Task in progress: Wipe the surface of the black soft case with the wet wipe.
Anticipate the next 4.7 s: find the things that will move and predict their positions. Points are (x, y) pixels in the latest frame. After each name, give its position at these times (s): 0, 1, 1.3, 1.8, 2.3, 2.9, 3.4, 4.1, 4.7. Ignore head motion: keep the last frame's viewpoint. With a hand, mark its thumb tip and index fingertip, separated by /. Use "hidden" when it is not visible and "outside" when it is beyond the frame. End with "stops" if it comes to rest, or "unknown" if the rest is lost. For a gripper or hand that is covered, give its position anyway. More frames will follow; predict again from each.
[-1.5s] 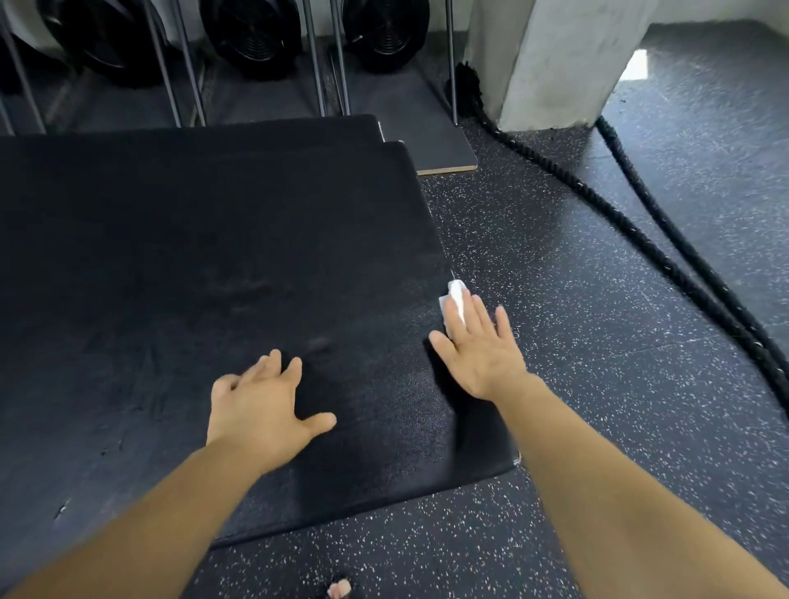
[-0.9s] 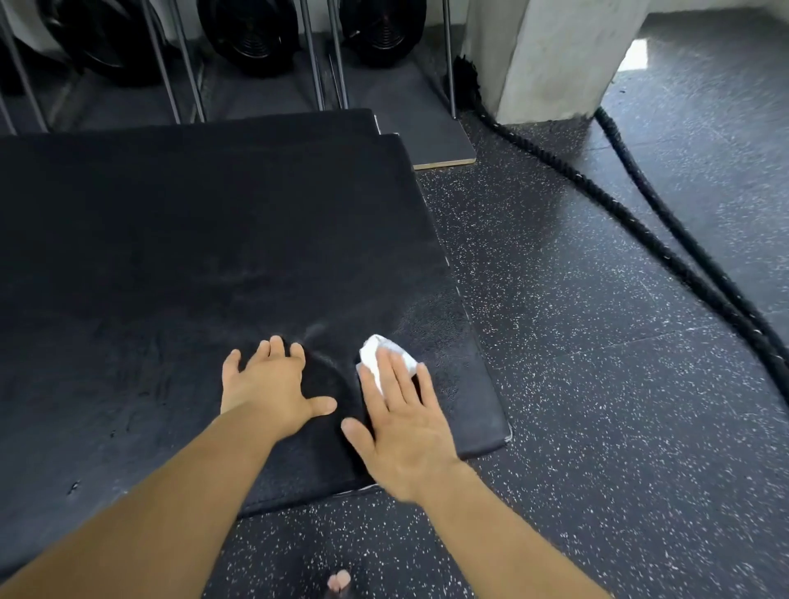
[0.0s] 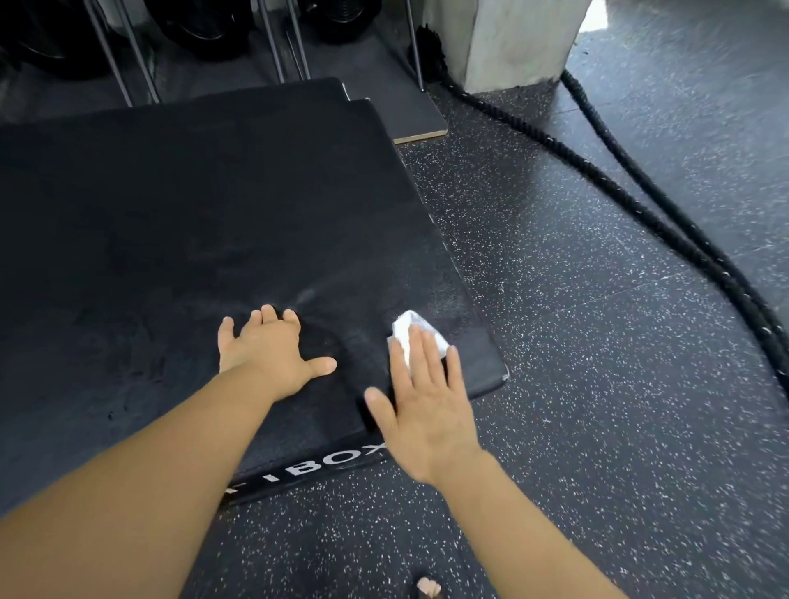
white wet wipe: (417, 335) (421, 373) (426, 367) (485, 355) (335, 405) (497, 337) (367, 382) (444, 395) (396, 402)
left hand: (332, 355)/(288, 306) (333, 357)/(287, 311) (331, 356)/(287, 312) (333, 357)/(287, 312) (333, 356)/(289, 314) (331, 357)/(287, 309) (332, 357)/(287, 307) (328, 357)/(285, 305) (230, 402)/(220, 380)
right hand: (372, 385)/(399, 329) (374, 434)/(399, 367) (404, 423)/(404, 362) (443, 396)/(473, 345) (302, 478)/(314, 407) (479, 373)/(487, 326) (354, 436)/(347, 383) (469, 408)/(432, 380) (414, 427)/(390, 402)

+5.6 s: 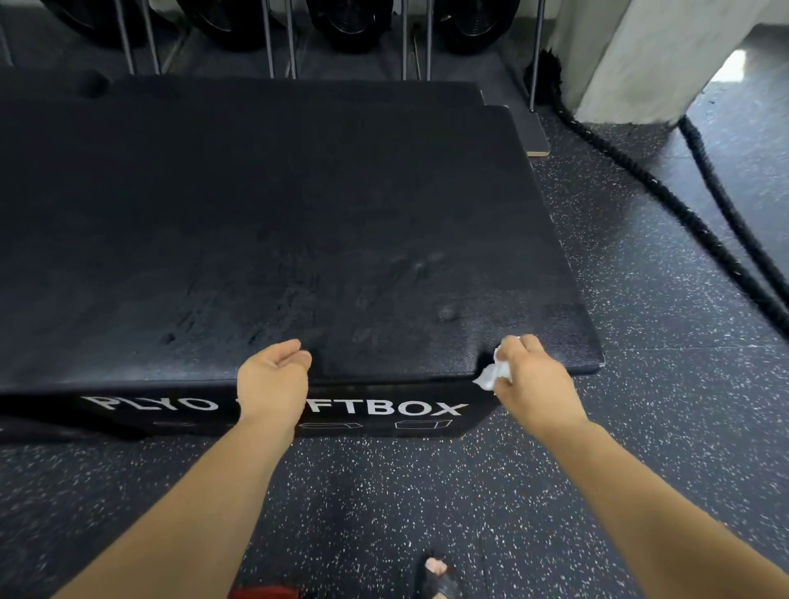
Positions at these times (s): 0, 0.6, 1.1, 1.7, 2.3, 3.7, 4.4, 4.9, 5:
white wet wipe: (496, 371) (299, 346) (356, 377) (161, 391) (70, 394) outside outside outside outside
left hand: (302, 354)/(296, 339) (207, 387)/(199, 380) (187, 395)/(192, 387) (67, 452)/(83, 439) outside/(13, 436) outside outside outside outside
right hand: (513, 375)/(502, 357) (300, 393)/(275, 361) (373, 373)/(364, 368) (179, 381)/(158, 369) (84, 382)/(75, 377) outside outside outside outside

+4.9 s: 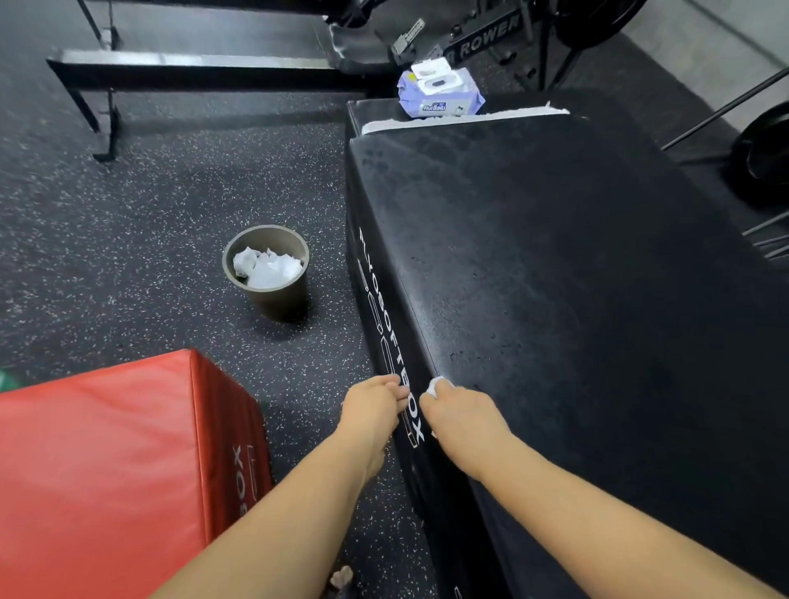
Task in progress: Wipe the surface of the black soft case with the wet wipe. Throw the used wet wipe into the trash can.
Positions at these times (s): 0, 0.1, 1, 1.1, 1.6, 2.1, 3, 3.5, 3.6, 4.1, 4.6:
white wet wipe: (436, 387) (435, 379) (369, 242) (372, 225) (370, 235) (349, 160) (355, 148) (363, 101) (365, 89) (372, 90) (372, 109)
left hand: (391, 391)/(403, 376) (393, 384)/(405, 368) (356, 258)/(368, 247) (354, 252)/(367, 242) (345, 230)/(358, 223) (321, 162)/(333, 156) (332, 147)/(342, 143) (366, 88)/(372, 95) (371, 78)/(376, 83) (364, 86)/(371, 84) (359, 100)/(361, 92)
right hand: (443, 410)/(430, 399) (443, 407)/(428, 391) (385, 234)/(378, 225) (380, 230)/(376, 227) (385, 255)/(387, 253) (355, 159)/(342, 144) (370, 150)/(356, 123) (376, 107)/(364, 75) (373, 93)/(366, 62) (379, 88)/(387, 86) (384, 108)/(390, 97)

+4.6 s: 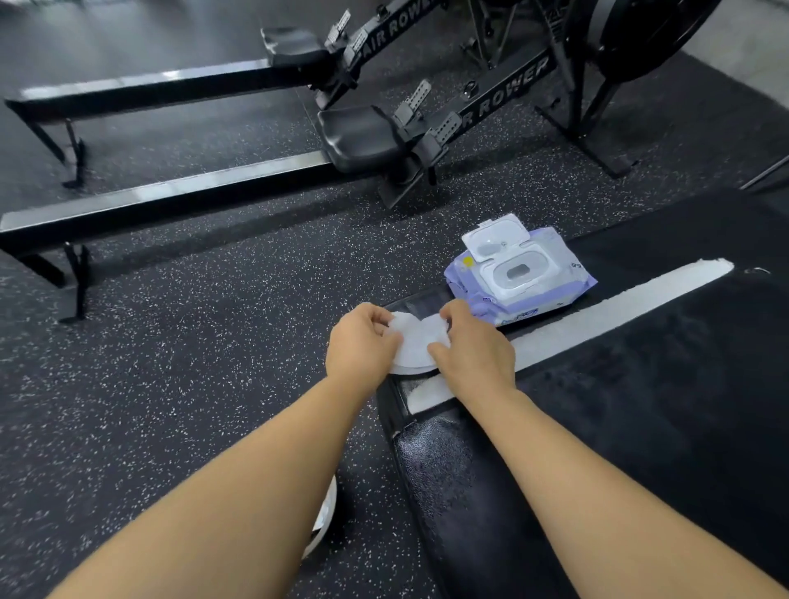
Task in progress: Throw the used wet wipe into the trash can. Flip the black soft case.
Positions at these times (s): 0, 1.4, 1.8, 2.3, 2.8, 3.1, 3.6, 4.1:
left hand: (393, 332)/(394, 321) (423, 431)/(451, 419) outside outside outside outside outside unknown
right hand: (437, 336)/(442, 311) (488, 434)/(467, 424) outside outside unknown

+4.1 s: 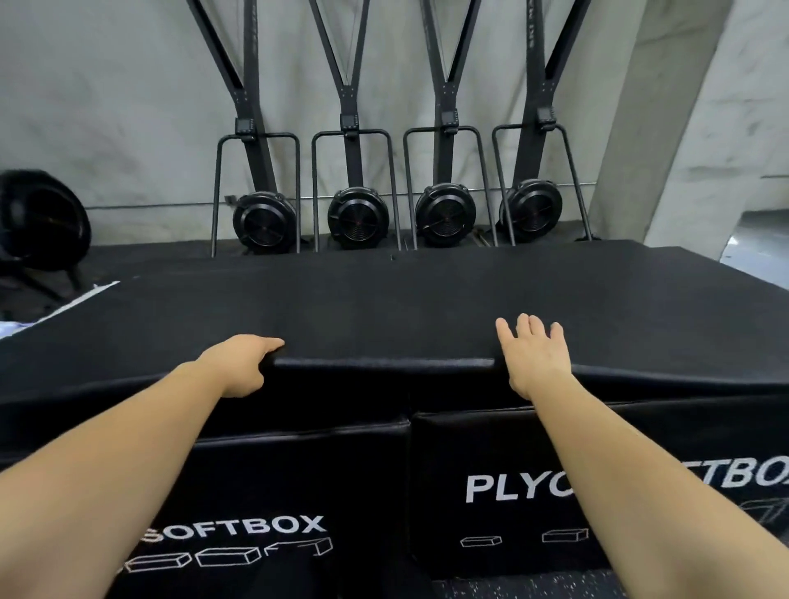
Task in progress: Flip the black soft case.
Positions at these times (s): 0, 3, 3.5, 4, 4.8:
black soft case (padded mat): (394, 309) hidden (410, 317) (406, 354) (390, 325)

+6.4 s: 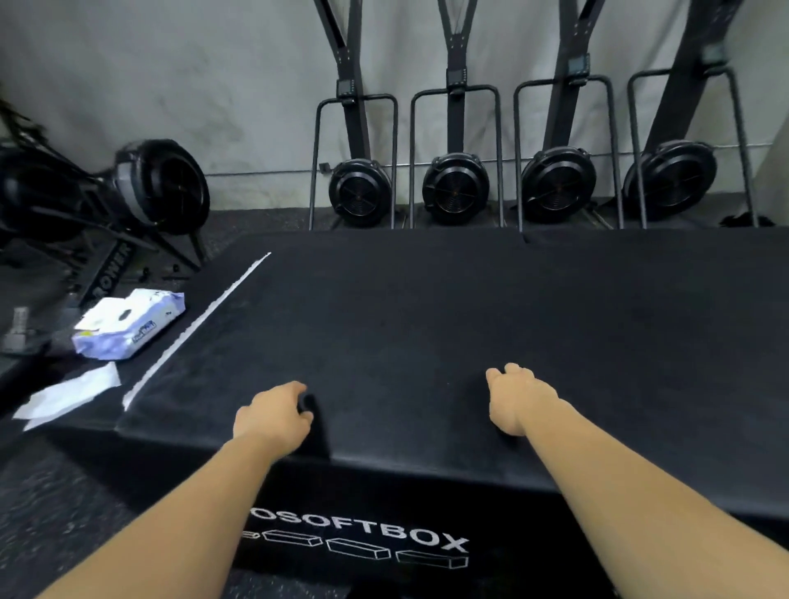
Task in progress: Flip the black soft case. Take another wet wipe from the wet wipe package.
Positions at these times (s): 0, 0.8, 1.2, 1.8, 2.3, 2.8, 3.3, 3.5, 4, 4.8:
black soft case (padded mat): (481, 346) (455, 334) (459, 313) (459, 336) (405, 356) stops
right hand: (505, 401)/(494, 378) (434, 449)/(419, 389) (414, 392)/(395, 367) (411, 470)/(379, 395) (291, 410)/(315, 354) (265, 346)/(276, 315) (212, 302)/(218, 293) (166, 287)/(173, 288) (134, 303)/(135, 313) (134, 322)/(135, 318)

